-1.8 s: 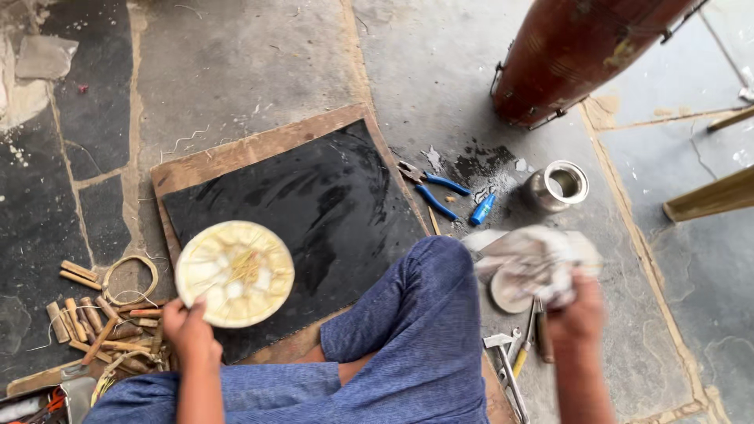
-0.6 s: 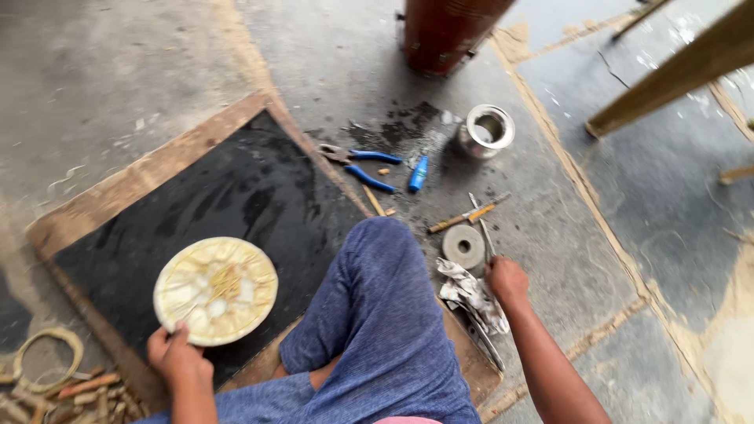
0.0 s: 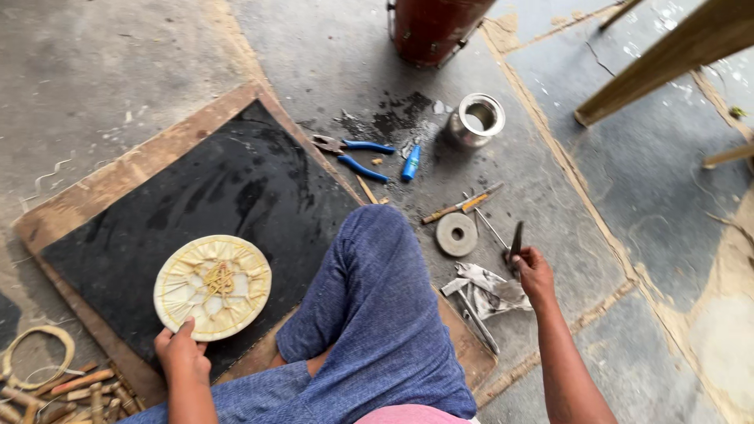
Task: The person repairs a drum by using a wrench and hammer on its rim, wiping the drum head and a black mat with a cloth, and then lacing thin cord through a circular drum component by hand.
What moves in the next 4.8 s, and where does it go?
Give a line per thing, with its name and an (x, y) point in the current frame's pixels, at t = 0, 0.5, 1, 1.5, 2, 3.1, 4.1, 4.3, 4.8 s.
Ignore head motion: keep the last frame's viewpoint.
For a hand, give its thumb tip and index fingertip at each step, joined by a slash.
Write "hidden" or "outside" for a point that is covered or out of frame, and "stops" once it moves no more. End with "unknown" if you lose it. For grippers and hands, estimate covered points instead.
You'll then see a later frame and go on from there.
long knife with yellowish handle: (516, 247) (456, 238) (420, 153) (434, 155) (473, 215) (459, 262) (468, 254) (471, 230) (472, 285)
left hand: (190, 317)/(184, 311) (193, 315)/(191, 313) (196, 324)/(194, 321) (197, 322)/(191, 321) (196, 320)/(192, 318) (195, 320)/(195, 318) (205, 317)/(203, 316) (204, 317)/(199, 316) (208, 314)/(205, 315)
right hand: (512, 253)/(513, 249) (457, 246)/(464, 240) (402, 164)/(426, 160) (416, 172)/(436, 167) (473, 222)/(477, 233) (471, 269)/(471, 260) (471, 256)/(481, 261) (473, 239)/(477, 235) (482, 297)/(484, 290)

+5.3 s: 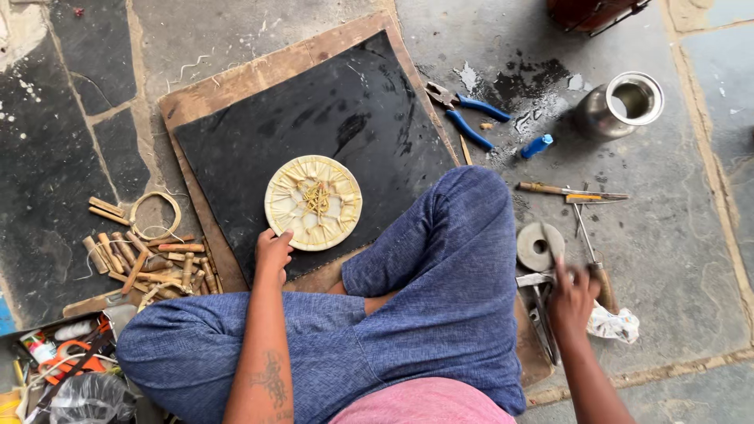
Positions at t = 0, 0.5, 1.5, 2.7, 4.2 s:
round cream drum head laced with cord: (313, 203) (311, 198) (307, 196) (315, 198) (322, 184)
long knife with yellowish handle: (556, 261) (556, 244) (550, 223) (540, 315) (552, 208)
left hand: (291, 231)/(286, 229) (289, 226)/(286, 224) (288, 223)/(281, 220) (295, 222)/(289, 221) (305, 211)/(288, 199)
right hand: (566, 286)/(559, 260) (555, 250)/(568, 261) (553, 230)/(563, 231) (557, 318)/(547, 286) (560, 217)/(564, 223)

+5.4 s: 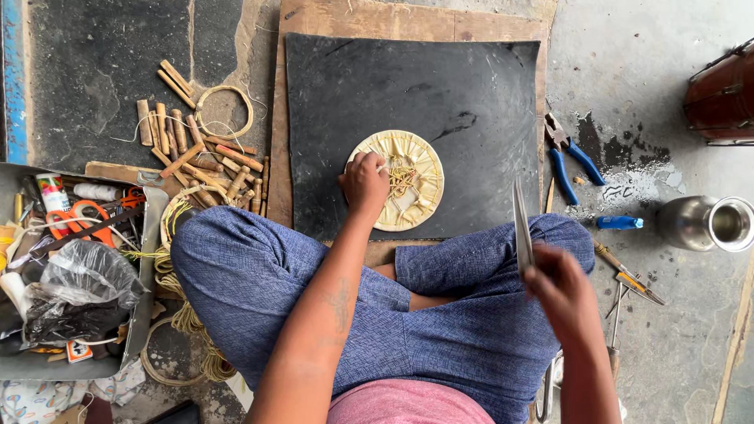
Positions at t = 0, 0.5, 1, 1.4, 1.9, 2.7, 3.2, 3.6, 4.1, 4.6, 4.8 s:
long knife with yellowish handle: (525, 247) (466, 121) (478, 137) stops
left hand: (383, 172)/(382, 166) (364, 180)/(355, 166) (364, 168)/(340, 141) (381, 160)/(362, 148) (386, 163)/(376, 142) (386, 150)/(364, 126) (379, 150)/(358, 128) (389, 152)/(368, 130) (386, 143)/(373, 133) (377, 134)/(378, 138) (389, 140)/(402, 153)
right hand: (527, 267)/(531, 248) (458, 152)/(457, 135) (397, 155)/(404, 159) (439, 133)/(436, 143) (402, 178)/(413, 173) (470, 169)/(463, 175) (645, 218)/(613, 233) (415, 172)/(428, 164) (714, 253)/(679, 269) (447, 180)/(453, 179) (435, 173)/(442, 169)

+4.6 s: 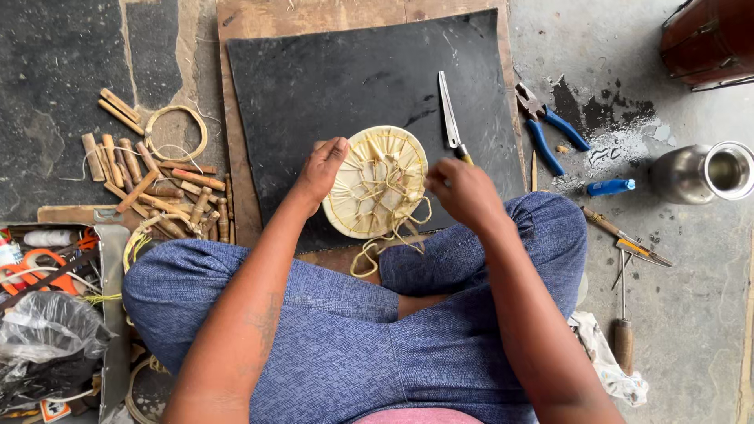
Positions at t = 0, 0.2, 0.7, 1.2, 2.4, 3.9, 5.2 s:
round cream drum head laced with cord: (375, 181) (383, 192) (395, 195) (399, 198) (396, 212) (405, 217) (411, 207)
left hand: (346, 142)/(348, 143) (359, 147)/(375, 158) (379, 152)/(368, 140) (376, 152)/(387, 160) (403, 187)/(398, 178) (410, 192)/(399, 188) (409, 192)/(401, 190)
right hand: (425, 184)/(432, 181) (412, 176)/(419, 171) (422, 183)/(427, 176) (423, 194)/(431, 178) (429, 199)/(433, 194) (437, 195)/(444, 192) (429, 198)/(433, 199)

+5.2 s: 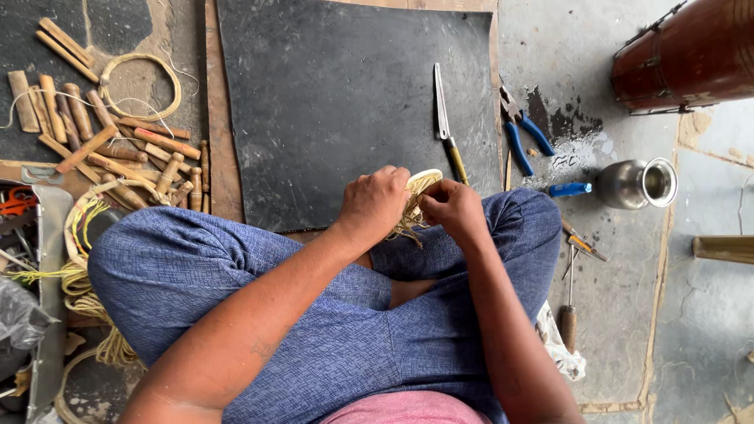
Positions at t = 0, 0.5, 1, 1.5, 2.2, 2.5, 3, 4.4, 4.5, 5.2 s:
round cream drum head laced with cord: (404, 204) (406, 203) (405, 202) (401, 204) (395, 206) (391, 206) (375, 186) (381, 168) stops
left hand: (406, 189)/(398, 186) (406, 188)/(398, 186) (407, 186)/(398, 182) (403, 183)/(394, 179) (402, 181)/(389, 178) (399, 179)/(385, 178) (374, 155)/(360, 153) (310, 92)/(346, 123) (310, 92)/(353, 127) (332, 95)/(355, 123)
right hand: (421, 196)/(424, 198) (423, 201)/(431, 200) (422, 196)/(425, 198) (421, 199)/(427, 198) (423, 197)/(431, 198) (418, 202)/(429, 195) (438, 191)/(447, 169) (444, 167)/(441, 140) (444, 167)/(441, 140) (417, 180)/(432, 144)

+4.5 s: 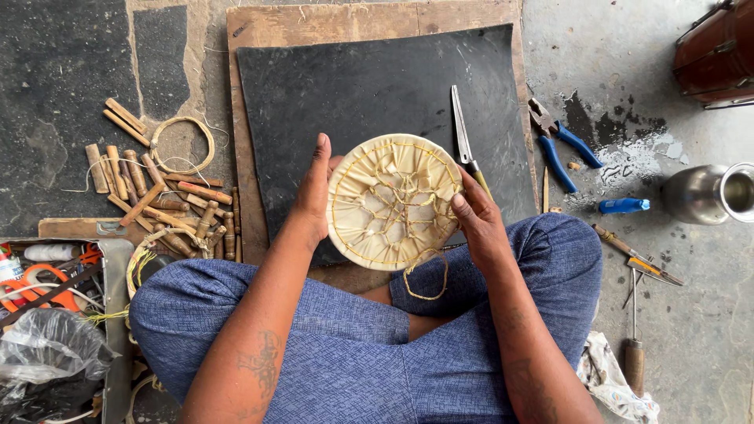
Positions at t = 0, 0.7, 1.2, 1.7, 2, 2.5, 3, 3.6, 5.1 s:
round cream drum head laced with cord: (394, 201) (396, 202) (400, 203) (397, 207) (399, 211) (396, 228) (393, 222) (397, 216) (400, 206)
left hand: (320, 139)/(367, 163) (340, 139)/(369, 158) (378, 168)/(381, 161) (376, 172)/(378, 165) (380, 176)/(382, 171) (392, 196)/(392, 186) (390, 188)/(390, 185) (395, 185)/(391, 180) (391, 171)/(380, 162)
right hand: (456, 197)/(455, 168) (431, 211)/(447, 172) (454, 197)/(453, 176) (452, 198)/(451, 193) (453, 194)/(452, 201) (439, 199)/(441, 203) (448, 196)/(458, 186) (416, 210)/(426, 207) (434, 207)/(433, 209)

